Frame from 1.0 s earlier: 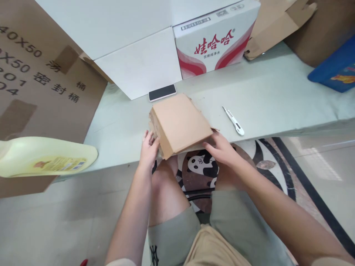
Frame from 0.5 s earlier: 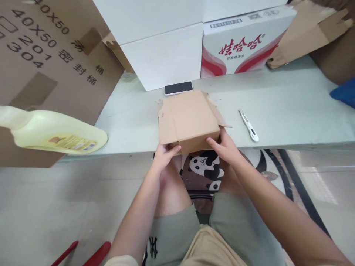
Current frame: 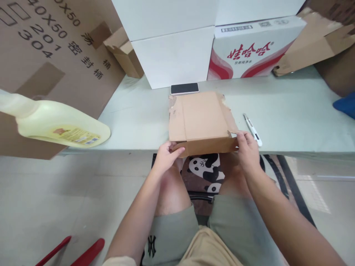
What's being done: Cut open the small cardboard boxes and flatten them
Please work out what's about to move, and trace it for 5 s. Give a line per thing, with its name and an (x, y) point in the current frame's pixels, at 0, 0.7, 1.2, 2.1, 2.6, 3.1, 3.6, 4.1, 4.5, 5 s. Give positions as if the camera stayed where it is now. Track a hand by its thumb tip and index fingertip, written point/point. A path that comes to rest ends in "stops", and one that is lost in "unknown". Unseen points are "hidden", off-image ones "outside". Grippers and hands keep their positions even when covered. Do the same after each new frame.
small brown cardboard box: (202, 122) (203, 124) (200, 131) (202, 172) (210, 172) (210, 168) (209, 186) (189, 203) (192, 202) (192, 200)
right hand: (237, 132)/(234, 137) (237, 133)/(232, 138) (236, 135)/(232, 139) (225, 154)/(224, 150) (236, 157)/(235, 153) (231, 158)/(230, 152) (231, 165)/(230, 154) (213, 173)/(219, 154) (194, 171)/(195, 158) (195, 170)/(196, 159)

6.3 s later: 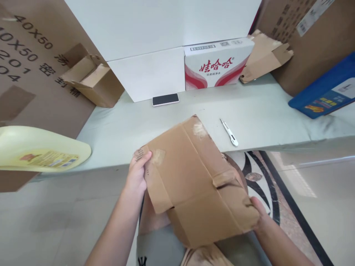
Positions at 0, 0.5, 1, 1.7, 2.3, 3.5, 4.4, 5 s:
small brown cardboard box: (195, 183) (214, 160) (318, 76) (264, 58) stops
small brown cardboard box: (97, 83) (97, 83) (97, 83) (97, 83) (92, 82) (181, 133) (200, 141) (201, 147)
left hand: (156, 154)/(150, 150) (161, 135)/(162, 139) (172, 137)/(171, 132) (169, 140)/(172, 136) (88, 98)/(79, 87) (189, 166)/(199, 168) (168, 95)/(184, 102) (180, 106)/(190, 113)
right hand: (247, 196)/(224, 193) (240, 189)/(244, 202) (306, 96)/(315, 95) (178, 150)/(175, 144) (176, 151)/(175, 144) (226, 158)/(223, 140) (221, 178)/(229, 151) (215, 170)/(215, 149)

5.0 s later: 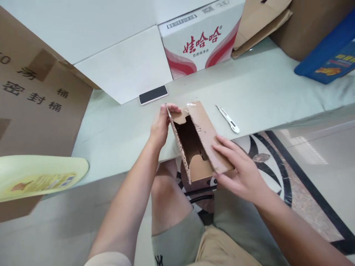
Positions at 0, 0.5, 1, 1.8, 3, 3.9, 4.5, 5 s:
small brown cardboard box: (197, 144) (188, 135) (158, 138) (164, 122) hidden (148, 111) (139, 108) (142, 111)
white utility knife: (228, 120) (228, 120) (228, 120) (228, 120) (205, 124) (193, 119) (187, 119) (185, 127)
left hand: (161, 103)/(177, 108) (170, 112)/(173, 108) (140, 129)/(151, 129) unknown
right hand: (215, 169)/(212, 146) (200, 148)/(195, 135) (195, 121)/(187, 116) (180, 128)/(173, 113) (208, 125)/(207, 114) (185, 124)/(185, 114) (187, 123)/(180, 127) (186, 131)/(179, 126)

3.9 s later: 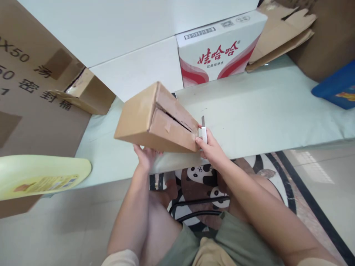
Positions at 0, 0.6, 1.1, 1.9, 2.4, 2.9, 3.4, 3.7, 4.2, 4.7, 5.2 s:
small brown cardboard box: (158, 120) (150, 116) (152, 118) (149, 120) (146, 116) (151, 116) (167, 122) (166, 121) (161, 121) (182, 124) (181, 122)
white utility knife: (204, 133) (198, 134) (195, 141) (195, 146) (194, 148) (197, 136) (202, 136) stops
left hand: (136, 138)/(159, 140) (136, 138)/(146, 131) (140, 140)/(144, 133) (137, 139)/(140, 131) (134, 138)/(137, 128) (142, 134)/(157, 133) (161, 151)/(144, 132) (152, 144)/(142, 134) (139, 138)/(136, 137) (152, 138)/(154, 134) (144, 137)/(154, 138)
right hand: (194, 138)/(195, 127) (198, 138)/(189, 140) (195, 145)/(188, 139) (193, 148)/(184, 145) (192, 152)/(183, 150) (195, 142)/(192, 130) (185, 153)/(181, 135) (184, 156)/(178, 140) (188, 152)/(184, 140) (190, 151)/(187, 143) (190, 148)/(189, 146)

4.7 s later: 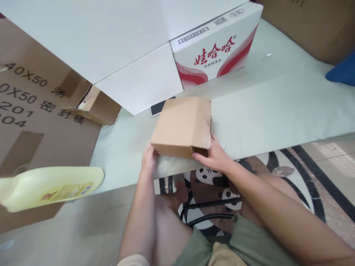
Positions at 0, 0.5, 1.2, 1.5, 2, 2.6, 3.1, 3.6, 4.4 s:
small brown cardboard box: (183, 127) (182, 125) (182, 124) (184, 124) (185, 125) (192, 123) (186, 131) (184, 130) (179, 130)
left hand: (155, 143)/(157, 139) (148, 143)/(158, 143) (156, 144)/(159, 135) (158, 145)/(164, 138) (155, 142)/(162, 138) (161, 144)/(161, 136) (159, 145)/(165, 145) (146, 142)/(152, 142) (148, 146)/(151, 139)

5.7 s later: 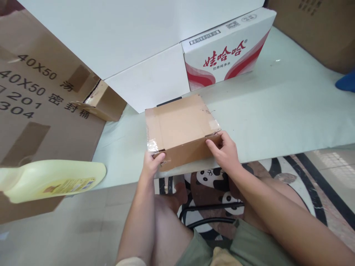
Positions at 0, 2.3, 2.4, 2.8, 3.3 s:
small brown cardboard box: (182, 132) (169, 150) (168, 148) (171, 141) (179, 142)
left hand: (163, 152)/(161, 144) (135, 140)/(145, 136) (129, 141)/(141, 136) (127, 145)/(137, 138) unknown
right hand: (208, 139)/(212, 139) (210, 136)/(210, 132) (210, 136)/(210, 133) (214, 136)/(209, 133) (219, 139)/(204, 137)

